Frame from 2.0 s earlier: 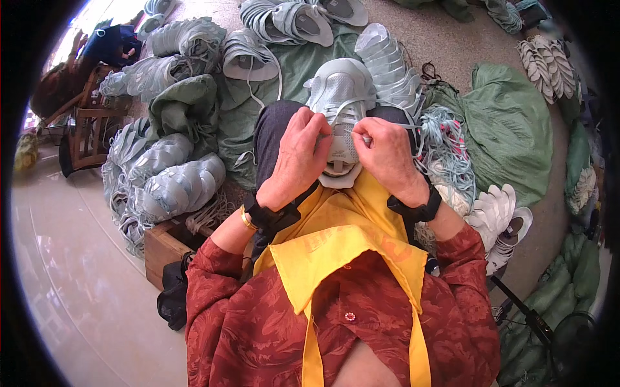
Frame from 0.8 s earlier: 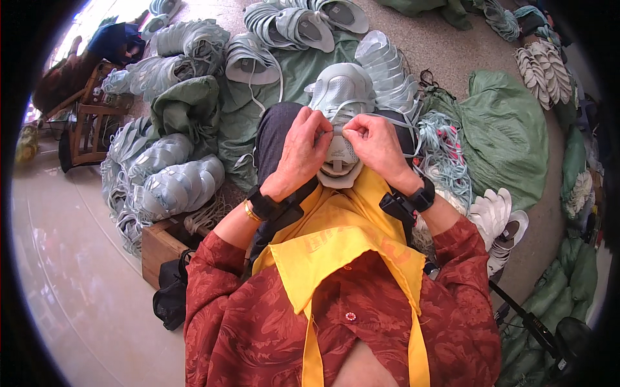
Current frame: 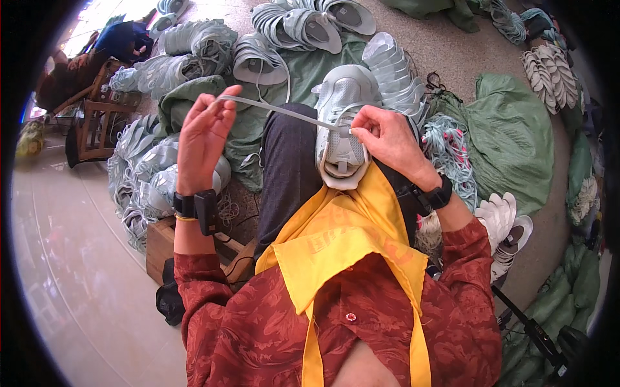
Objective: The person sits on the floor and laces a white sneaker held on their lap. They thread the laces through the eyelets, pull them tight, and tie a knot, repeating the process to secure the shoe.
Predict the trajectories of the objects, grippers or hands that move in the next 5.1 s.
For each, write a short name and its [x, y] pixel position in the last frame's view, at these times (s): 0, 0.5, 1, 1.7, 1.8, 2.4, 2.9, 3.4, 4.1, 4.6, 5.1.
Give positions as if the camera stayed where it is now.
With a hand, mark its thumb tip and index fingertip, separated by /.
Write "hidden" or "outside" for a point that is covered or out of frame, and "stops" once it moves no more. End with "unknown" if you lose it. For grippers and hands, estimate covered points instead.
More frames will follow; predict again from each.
pale flat shoelace: [331, 123] [328, 126] [335, 126] [343, 126] [344, 126] [344, 123] [342, 123] [337, 130] [339, 123] stops
left hand: [212, 103]/[213, 101] [122, 149]/[126, 139] [231, 116]/[233, 113] [311, 136]/[309, 126] [327, 136]/[326, 122] [318, 108]/[312, 109] [279, 97]/[272, 99] [264, 110]/[248, 119] [335, 148]/[335, 141] [330, 140]/[325, 137] [330, 138]/[325, 136]
right hand: [354, 129]/[358, 126] [356, 121]/[356, 111] [359, 121]/[359, 114] [373, 132]/[372, 128] [375, 131]/[373, 127] [407, 146]/[403, 138] [438, 157]/[434, 147] [385, 150]/[385, 142] [359, 147]/[356, 137] [355, 169]/[351, 152] [352, 170]/[346, 166]

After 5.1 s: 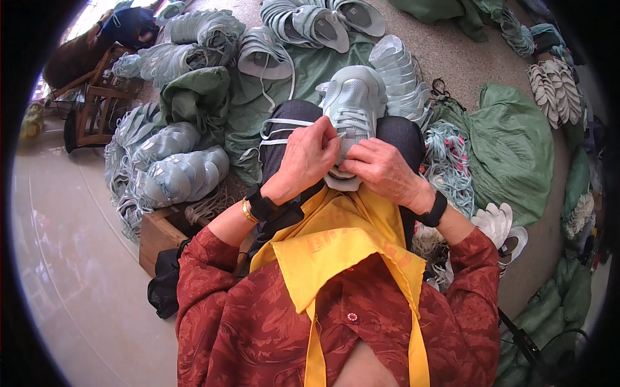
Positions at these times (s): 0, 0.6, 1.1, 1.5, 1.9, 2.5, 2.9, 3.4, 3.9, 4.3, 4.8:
left hand: [334, 138]/[329, 136] [337, 136]/[332, 135] [341, 136]/[341, 132] [340, 133]/[341, 131] [344, 132]/[342, 131] [325, 125]/[322, 123] [314, 113]/[311, 116] [334, 130]/[332, 122] [324, 139]/[321, 136] [319, 138]/[314, 136] [314, 138]/[309, 136]
right hand: [355, 172]/[349, 168] [359, 168]/[353, 165] [360, 168]/[357, 163] [370, 138]/[368, 131] [366, 137]/[367, 132] [414, 128]/[412, 128] [478, 140]/[476, 136] [522, 182]/[519, 174] [391, 151]/[390, 136] [385, 141]/[385, 135] [382, 137]/[381, 139]

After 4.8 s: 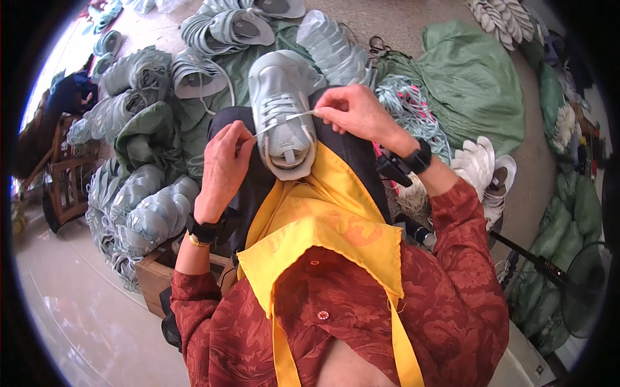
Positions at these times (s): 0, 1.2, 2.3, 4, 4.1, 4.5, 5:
left hand: [251, 138]/[245, 138] [134, 176]/[130, 177] [128, 158]/[125, 159] [254, 131]/[250, 135] [254, 130]/[251, 134] [256, 129]/[252, 133] [260, 134]/[255, 131]
right hand: [317, 112]/[318, 114] [439, 113]/[436, 109] [410, 117]/[412, 122] [313, 118]/[314, 114] stops

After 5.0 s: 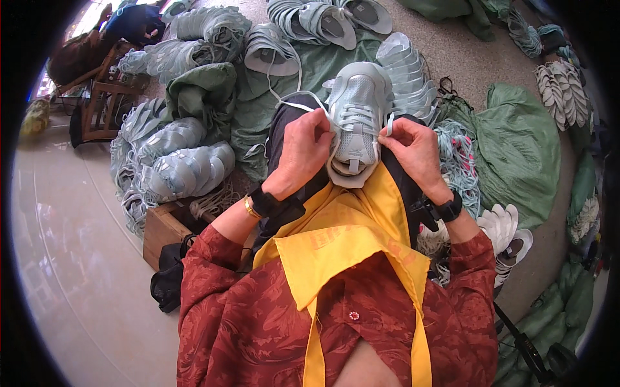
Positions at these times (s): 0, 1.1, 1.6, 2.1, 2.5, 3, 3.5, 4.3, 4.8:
pale flat shoelace: [356, 121] [357, 119] [357, 118] [356, 118] [353, 117] [350, 120] [361, 133] [358, 133] [356, 129]
left hand: [328, 133]/[325, 129] [336, 145]/[331, 131] [336, 145]/[334, 133] [332, 141]/[333, 129] [331, 139]/[331, 129] [331, 138]/[329, 130] [338, 143]/[333, 140] [313, 151]/[306, 155] [327, 132]/[324, 118]
right hand: [382, 137]/[383, 134] [379, 144]/[384, 136] [379, 150]/[377, 140] [377, 137]/[377, 133] [352, 147]/[353, 141] [360, 143]/[364, 143] [442, 176]/[443, 179] [469, 164]/[464, 175] [409, 153]/[412, 143]

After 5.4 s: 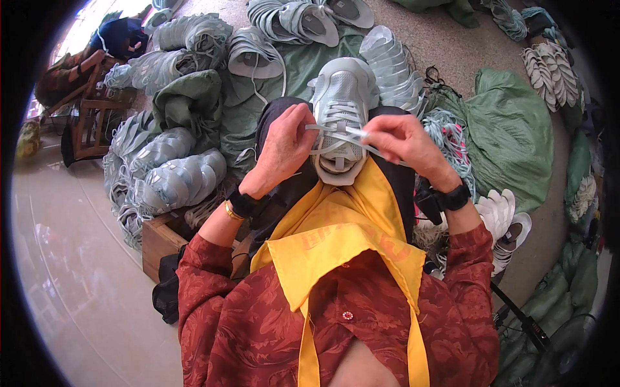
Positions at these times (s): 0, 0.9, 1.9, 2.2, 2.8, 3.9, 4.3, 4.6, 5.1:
left hand: [312, 127]/[309, 126] [307, 156]/[299, 149] [273, 150]/[275, 147] [262, 150]/[264, 145] [301, 158]/[302, 146] [300, 156]/[298, 156] [294, 153]/[290, 150] [284, 152]/[281, 150] [250, 152]/[247, 151]
right hand: [370, 138]/[366, 142] [376, 159]/[376, 145] [386, 147]/[385, 137] [387, 148]/[386, 140] [389, 152]/[387, 144] [388, 156]/[386, 148] [393, 153]/[392, 146] [404, 154]/[405, 148] [427, 157]/[426, 151]

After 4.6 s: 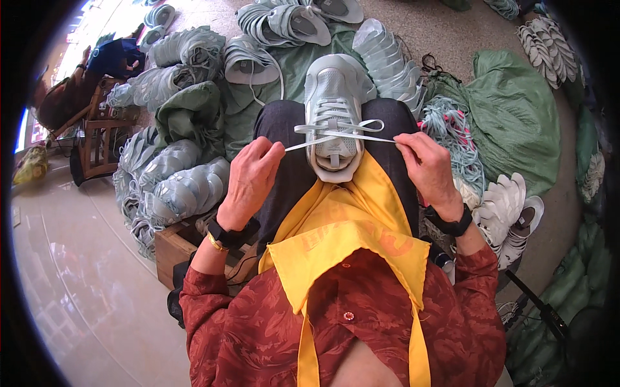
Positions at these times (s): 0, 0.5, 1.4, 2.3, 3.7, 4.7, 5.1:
left hand: [280, 155]/[276, 154] [247, 158]/[244, 157] [225, 163]/[221, 162] [291, 132]/[285, 135] [299, 147]/[295, 148] [302, 140]/[296, 142] [299, 144]/[297, 144]
right hand: [401, 145]/[400, 138] [426, 146]/[424, 140] [451, 155]/[449, 149] [399, 125]/[393, 129] [372, 133]/[372, 132] stops

